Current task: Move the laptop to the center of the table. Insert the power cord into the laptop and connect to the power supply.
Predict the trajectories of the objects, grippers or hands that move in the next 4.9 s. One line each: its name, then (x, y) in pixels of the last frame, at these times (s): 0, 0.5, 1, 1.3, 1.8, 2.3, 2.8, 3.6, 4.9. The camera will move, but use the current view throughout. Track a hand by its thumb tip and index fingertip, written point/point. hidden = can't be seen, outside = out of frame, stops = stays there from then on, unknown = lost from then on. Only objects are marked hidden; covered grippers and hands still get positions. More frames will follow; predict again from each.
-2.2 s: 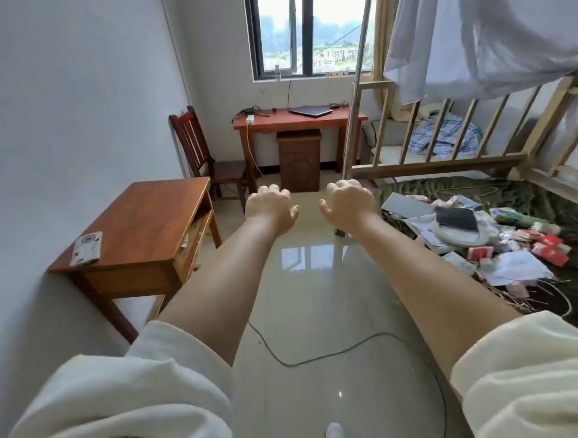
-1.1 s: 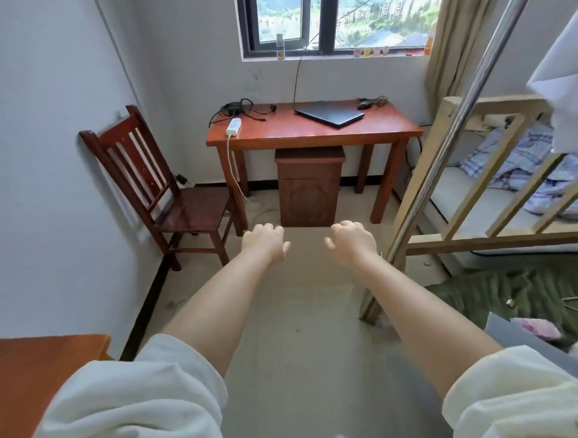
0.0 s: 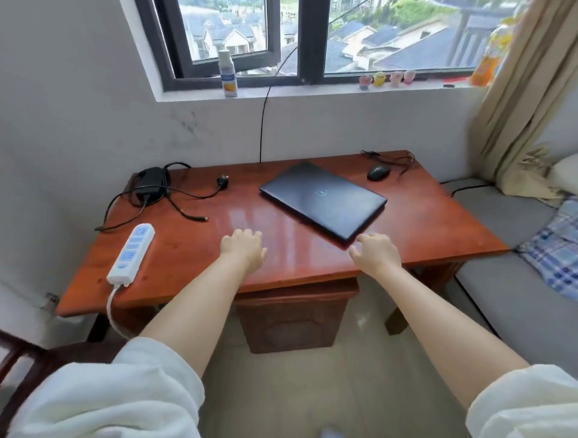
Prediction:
black Dell laptop: (322, 198) (322, 198) (323, 202) (319, 205) (289, 215) (293, 217) stops
left hand: (265, 245)/(254, 238) (285, 191)/(277, 190) (298, 182)/(282, 177) (291, 186)/(275, 190) (249, 212)/(227, 221) (253, 215)/(231, 224) (207, 213)/(206, 212) (220, 199)/(223, 201) (211, 211)/(213, 208)
right hand: (355, 245)/(359, 243) (362, 206)/(375, 209) (355, 206)/(379, 212) (355, 201)/(377, 209) (321, 194)/(339, 196) (326, 200)/(343, 199) (245, 197)/(250, 191) (237, 198)/(245, 196) (240, 199)/(243, 197)

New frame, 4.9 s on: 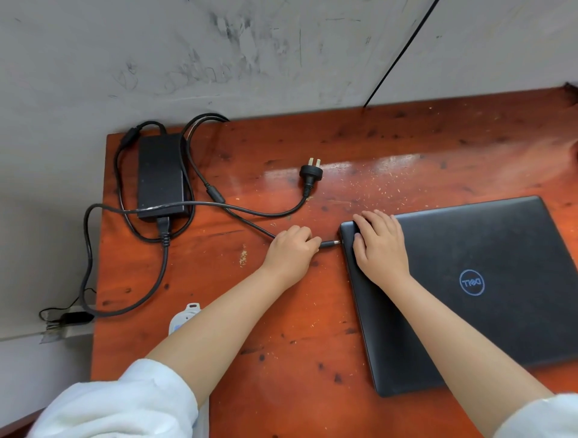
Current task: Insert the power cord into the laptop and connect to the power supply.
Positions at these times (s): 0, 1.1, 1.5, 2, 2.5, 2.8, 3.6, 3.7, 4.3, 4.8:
black power cord with adapter: (221, 206) (221, 204) (223, 206) (221, 207) (220, 199) (173, 218) (165, 221) stops
left hand: (303, 261)/(305, 254) (305, 265)/(307, 257) (321, 237)/(322, 234) (318, 218)/(309, 215) (299, 187)/(286, 176) (209, 289)/(209, 276) (155, 334)/(157, 329) (158, 331)/(160, 326) (167, 337)/(154, 345) (177, 336)/(162, 357)
right hand: (361, 237)/(359, 222) (359, 232)/(358, 223) (359, 233)/(357, 225) (359, 234)/(357, 227) (361, 236)/(360, 224) (312, 294)/(307, 273) (250, 365)/(245, 338) (251, 366)/(246, 339) (249, 361)/(243, 330) (251, 362)/(245, 332)

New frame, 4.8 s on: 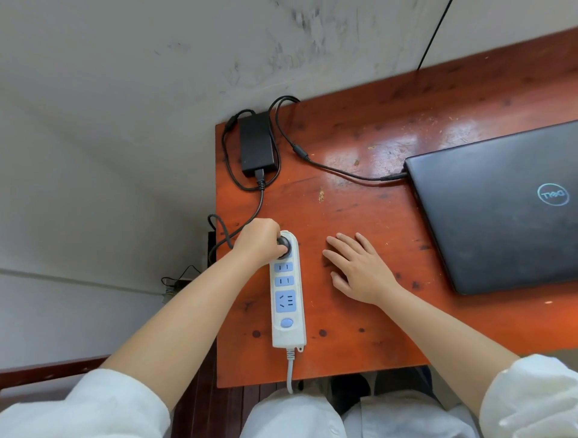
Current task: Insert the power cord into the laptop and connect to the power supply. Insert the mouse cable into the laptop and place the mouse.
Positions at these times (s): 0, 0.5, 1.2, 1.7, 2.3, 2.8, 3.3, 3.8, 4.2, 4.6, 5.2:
black power cord with adapter: (260, 176) (258, 174) (259, 144) stops
left hand: (277, 243)/(270, 249) (271, 241)/(272, 247) outside outside outside outside outside outside outside stops
right hand: (334, 273)/(327, 252) (348, 268)/(341, 248) outside outside outside outside outside outside outside outside outside

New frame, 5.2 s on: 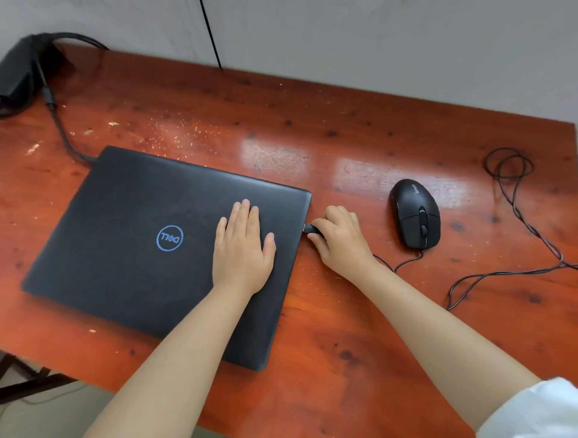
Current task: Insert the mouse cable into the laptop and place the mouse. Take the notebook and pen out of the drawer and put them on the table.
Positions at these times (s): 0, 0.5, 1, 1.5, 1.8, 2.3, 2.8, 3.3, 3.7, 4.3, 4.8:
black wired mouse: (415, 214) (408, 213) (353, 249) (336, 321) (339, 311) (336, 322) (335, 342) stops
red-brown wooden drawer: hidden hidden hidden hidden hidden hidden hidden (152, 370) (194, 335) (183, 360) (178, 377)
left hand: (266, 232)/(250, 205) (265, 232)/(250, 206) (265, 229)/(250, 203) (266, 236)/(255, 209) (245, 262)/(245, 229) (218, 295)/(222, 258) outside/(88, 412) (80, 384)/(77, 357) (145, 321)/(126, 296) (113, 337)/(106, 323) (124, 366)/(96, 349)
right hand: (314, 239)/(320, 236) (390, 208)/(431, 191) (372, 280)/(342, 229) (342, 355)/(311, 340) (306, 317)/(334, 289) (306, 332)/(342, 304) outside outside/(231, 420) (237, 355)/(269, 354) (238, 406)/(261, 401) (217, 411)/(248, 426)

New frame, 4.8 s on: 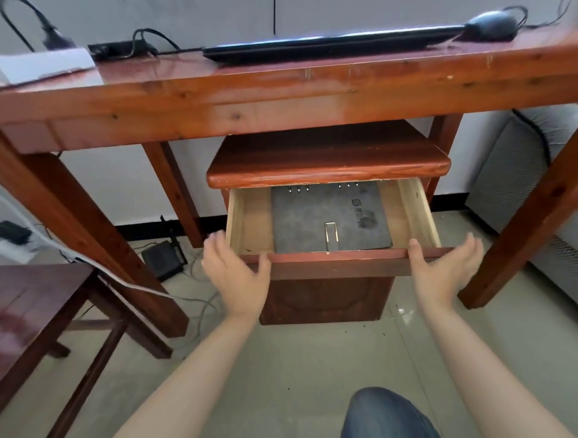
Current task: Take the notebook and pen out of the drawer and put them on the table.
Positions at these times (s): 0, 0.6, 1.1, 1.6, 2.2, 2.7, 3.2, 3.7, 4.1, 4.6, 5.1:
red-brown wooden drawer: (332, 253) (327, 262) (327, 262) (327, 262) (327, 262) (327, 262) (327, 262) (327, 262) (337, 245) (331, 232) (327, 203)
gray ring-bound notebook: (330, 219) (330, 219) (330, 219) (330, 219) (327, 221) (315, 211) (315, 238) (298, 168) (301, 164) (290, 155) (289, 155)
silver and black pen: hidden hidden hidden hidden (364, 217) (386, 217) (403, 233) (388, 220) (343, 283) (335, 270) (345, 226)
left hand: (262, 251)/(223, 232) (292, 248)/(281, 259) (282, 233)/(275, 224) (279, 230)/(275, 224) (316, 256)/(286, 218) (325, 233)/(303, 197) (295, 269)/(295, 247) (281, 211)/(292, 184) (286, 199)/(283, 165) (266, 201)/(261, 172) (273, 203)/(266, 175)
right hand: (411, 238)/(457, 232) (348, 234)/(350, 249) (348, 251)/(346, 258) (353, 251)/(343, 255) (352, 246)/(373, 228) (357, 206)/(361, 215) (369, 225)/(380, 242) (379, 221)/(387, 247) (352, 279)/(350, 261) (366, 290)/(340, 253) (348, 224)/(336, 213)

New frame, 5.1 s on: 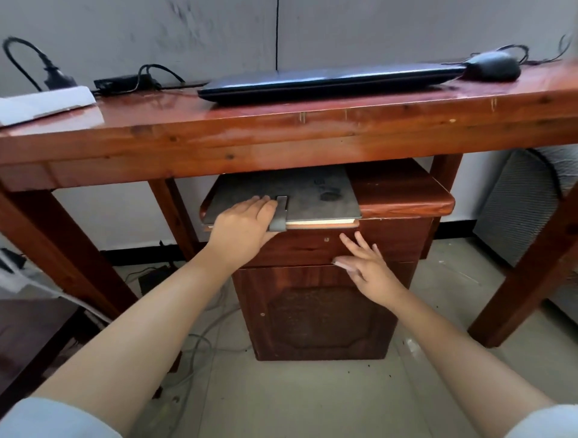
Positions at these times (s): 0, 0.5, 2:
red-brown wooden drawer: (327, 241) (323, 255) hidden
gray ring-bound notebook: (284, 196) (286, 203) (120, 98)
silver and black pen: (346, 266) (372, 237) (186, 68)
left hand: (269, 244)/(262, 215) (274, 256)/(264, 227) (88, 82)/(72, 104)
right hand: (349, 264)/(336, 251) (339, 221)/(343, 228) (181, 80)/(184, 79)

